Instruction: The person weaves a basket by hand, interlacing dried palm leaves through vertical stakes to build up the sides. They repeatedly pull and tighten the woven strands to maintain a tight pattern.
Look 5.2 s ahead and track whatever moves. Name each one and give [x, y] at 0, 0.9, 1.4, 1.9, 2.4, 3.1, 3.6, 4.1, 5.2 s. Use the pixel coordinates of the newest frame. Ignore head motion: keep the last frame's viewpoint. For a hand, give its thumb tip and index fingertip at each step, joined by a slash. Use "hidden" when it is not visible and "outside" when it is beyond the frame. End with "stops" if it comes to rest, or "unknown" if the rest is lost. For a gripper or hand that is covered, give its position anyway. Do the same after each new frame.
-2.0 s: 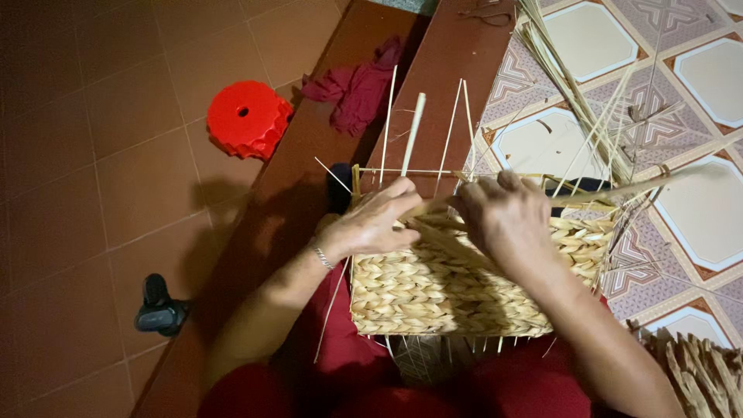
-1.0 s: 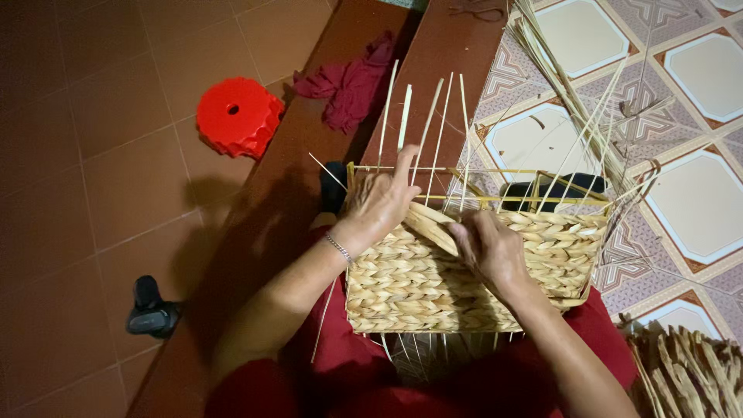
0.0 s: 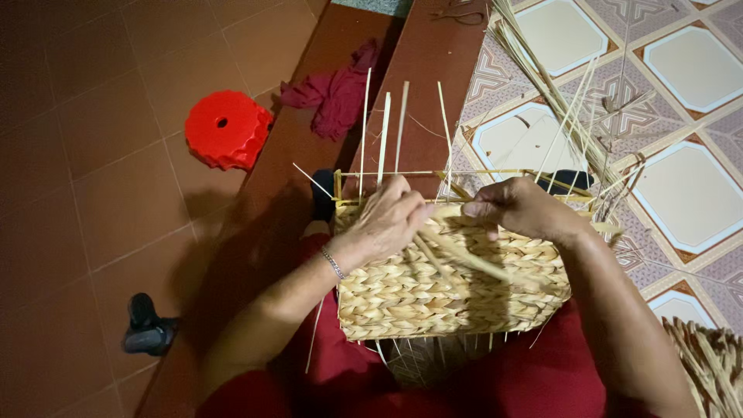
long dried leaf strand: [476, 262] [502, 257] [501, 230] [523, 206] [488, 223] [485, 239] [530, 232] [520, 215] [515, 219]
left hand: [435, 219]/[423, 218] [402, 193]/[407, 183] [418, 197]/[434, 178] [421, 241]/[418, 221] [423, 221]/[421, 217] [425, 186]/[424, 162] [422, 204]/[441, 190] [450, 213]/[441, 215] [452, 193]/[425, 184]
right hand: [467, 212]/[467, 212] [437, 238]/[466, 227] [464, 235]/[459, 220] [469, 207]/[466, 204] [440, 216]/[452, 205] [455, 218]/[461, 207] [478, 220]/[484, 211] [478, 207]/[477, 205] [471, 239]/[475, 221]

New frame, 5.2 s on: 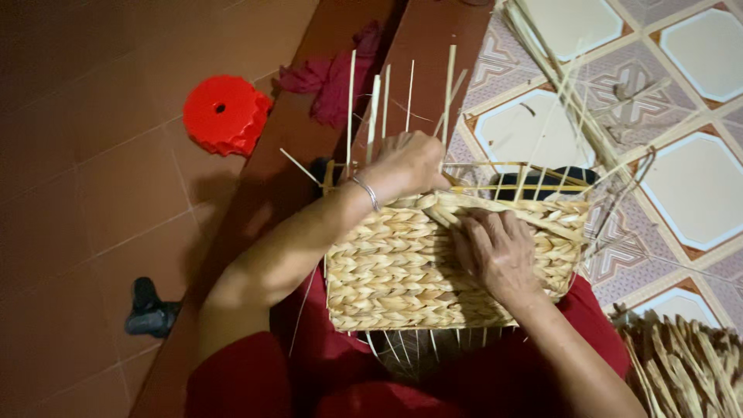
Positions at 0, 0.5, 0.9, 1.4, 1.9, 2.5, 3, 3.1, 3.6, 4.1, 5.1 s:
woven rectangular basket: [448, 255] [441, 255] [437, 255] [434, 252] [431, 252] [430, 246] [433, 247] [431, 245] [433, 247] [430, 255] [431, 259]
long dried leaf strand: [511, 212] [512, 207] [532, 211] [457, 326] [471, 274] [477, 275] [471, 274] [473, 268] [470, 265] [476, 277] [476, 279]
short dried leaf strand: [449, 99] [418, 124] [499, 156] [475, 141] [442, 151] [439, 179] [441, 197] [432, 201] [430, 189] [442, 190] [449, 192]
left hand: [447, 186]/[419, 177] [429, 216]/[438, 202] [430, 197]/[433, 186] [429, 188]/[427, 188] [425, 192]/[421, 187] [429, 212]/[419, 213] [428, 219]/[426, 209] [425, 209]/[421, 197] [418, 199]/[418, 196] [409, 209]/[413, 202] [417, 184]/[425, 165]
right hand: [465, 233]/[470, 215] [469, 226]/[465, 211] [490, 209]/[500, 194] [430, 232]/[434, 230] [453, 185]/[460, 184] [452, 191]/[452, 184] [436, 183]/[434, 187] [441, 186]/[433, 184] [445, 172]/[437, 163] [449, 189]/[436, 178] [440, 193]/[426, 185]

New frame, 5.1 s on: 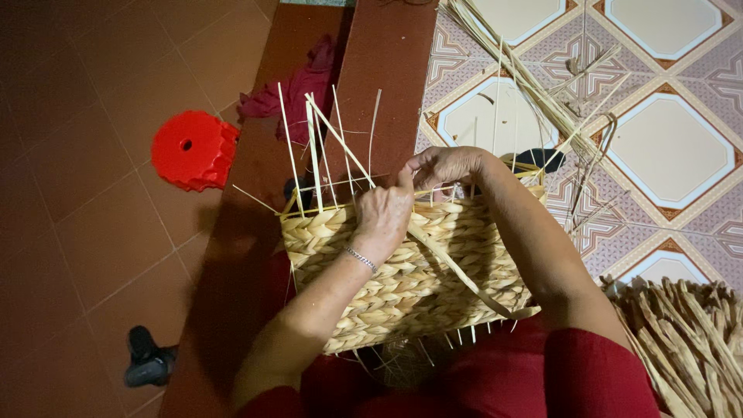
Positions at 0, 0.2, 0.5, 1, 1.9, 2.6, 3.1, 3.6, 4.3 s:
long dried leaf strand: [461, 275] [459, 276] [452, 270] [454, 272] [453, 271] [457, 273] [451, 268] [450, 269] [446, 259]
short dried leaf strand: [424, 192] [424, 192] [419, 192] [428, 189] [437, 185] [425, 180] [430, 191] [444, 224] [462, 207]
left hand: [390, 189]/[395, 168] [391, 200]/[401, 175] [397, 188]/[400, 187] [397, 188]/[420, 178] [430, 208]/[440, 180] [420, 198]/[419, 196] [403, 191]/[408, 190] [422, 194]/[406, 202] [283, 235]/[286, 228]
right hand: [415, 194]/[401, 187] [418, 196]/[407, 189] [428, 187]/[419, 184] [430, 187]/[426, 183] [467, 199]/[468, 193] [454, 210]/[472, 179] [460, 205]/[445, 207] [473, 216]/[463, 229] [508, 214]/[516, 216]

